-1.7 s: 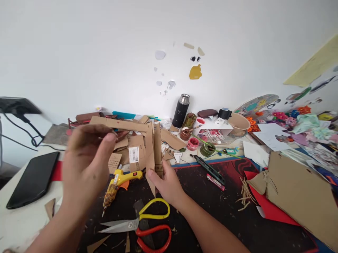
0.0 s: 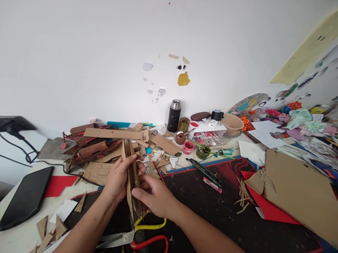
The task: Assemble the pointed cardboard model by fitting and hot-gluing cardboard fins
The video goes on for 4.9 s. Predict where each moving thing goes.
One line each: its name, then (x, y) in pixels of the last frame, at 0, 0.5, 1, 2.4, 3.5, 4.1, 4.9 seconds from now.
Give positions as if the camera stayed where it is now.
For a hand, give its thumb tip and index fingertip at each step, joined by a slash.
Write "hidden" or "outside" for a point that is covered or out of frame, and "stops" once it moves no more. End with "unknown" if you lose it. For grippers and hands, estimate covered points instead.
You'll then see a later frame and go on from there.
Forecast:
pointed brown cardboard model: (134, 179) (133, 181) (142, 183) (141, 189) (141, 193) (161, 164) (159, 164)
left hand: (140, 155)/(140, 157) (139, 152)/(141, 156) (142, 159)/(143, 157) (144, 163)/(143, 161) (150, 168)/(150, 158) (156, 181)/(155, 176) (155, 183)/(150, 179)
right hand: (130, 192)/(131, 186) (129, 192)/(129, 189) (143, 176)/(143, 176) (143, 175)/(145, 180) (147, 173)/(145, 171) (171, 153)/(170, 151) (167, 155)/(168, 158)

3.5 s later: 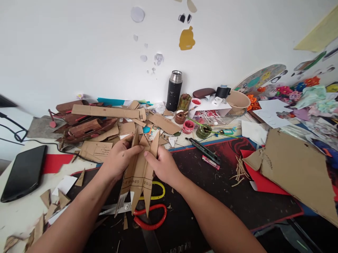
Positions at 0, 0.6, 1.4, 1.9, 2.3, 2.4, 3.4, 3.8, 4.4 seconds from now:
pointed brown cardboard model: (139, 171) (159, 143) (157, 143) (159, 142) (157, 143) (156, 144) (155, 148) (160, 148) (158, 149)
left hand: (147, 147)/(147, 137) (154, 160)/(153, 155) (152, 162)/(148, 158) (144, 166)/(145, 160) unknown
right hand: (145, 152)/(142, 150) (170, 132)/(168, 130) (165, 134)/(167, 137) (171, 130)/(172, 133) (166, 132)/(168, 136) (166, 132)/(167, 136) (162, 134)/(164, 138) (169, 129)/(165, 129) (171, 130)/(169, 128)

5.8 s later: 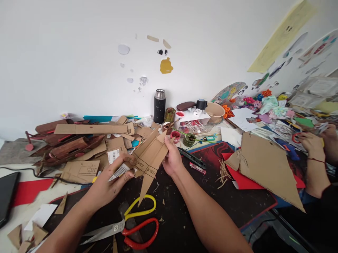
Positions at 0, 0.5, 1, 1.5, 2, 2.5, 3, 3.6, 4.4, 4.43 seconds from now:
pointed brown cardboard model: (149, 156) (148, 157) (147, 157) (146, 158) (147, 158) (146, 169) (140, 176) (137, 181) stops
left hand: (132, 169)/(132, 164) (130, 169)/(130, 161) (132, 168)/(132, 162) (132, 167)/(132, 162) (132, 169)/(132, 159) (128, 187)/(139, 156) (143, 169)/(147, 163) (142, 175)/(143, 164) (140, 176)/(137, 174) (140, 176)/(137, 174)
right hand: (165, 135)/(160, 137) (162, 137)/(160, 141) (160, 137)/(159, 142) (160, 137)/(159, 141) (159, 137)/(158, 141) (157, 140)/(154, 143) (150, 145)/(148, 149) (149, 147)/(148, 152) (144, 150)/(145, 154) (144, 150)/(145, 154)

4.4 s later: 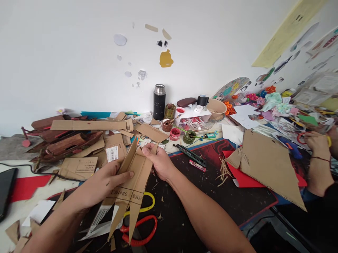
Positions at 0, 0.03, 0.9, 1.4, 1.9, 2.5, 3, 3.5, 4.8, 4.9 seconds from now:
pointed brown cardboard model: (134, 181) (134, 181) (134, 180) (133, 172) (126, 179) (132, 181) (133, 184) (130, 185) (118, 205) (117, 205)
left hand: (138, 174)/(134, 171) (138, 174)/(134, 172) (141, 171)/(138, 169) (133, 157)/(131, 146) (129, 153)/(129, 149) (132, 154)/(129, 157) (135, 154)/(130, 158) (134, 157)/(129, 159) (129, 164)/(116, 171) (129, 164)/(116, 171)
right hand: (142, 148)/(144, 152) (142, 148)/(144, 152) (143, 145)/(145, 150) (138, 150)/(140, 155) (135, 154)/(140, 161) (137, 158)/(143, 163) (138, 161)/(142, 164) (137, 161)/(142, 165) (136, 160)/(138, 166) (135, 161)/(139, 166)

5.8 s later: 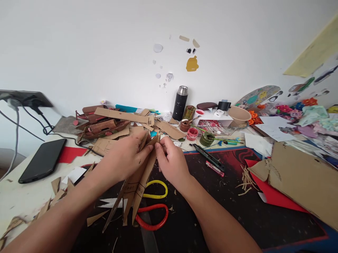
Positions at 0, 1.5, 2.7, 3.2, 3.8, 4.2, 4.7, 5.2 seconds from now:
pointed brown cardboard model: (136, 176) (135, 176) (131, 181) (131, 183) (127, 185) stops
left hand: (152, 144)/(145, 148) (152, 137)/(142, 146) (153, 140)/(149, 146) (156, 137)/(146, 146) (154, 139)/(144, 147) (154, 140)/(145, 148) (153, 141)/(146, 148) (151, 142)/(147, 148)

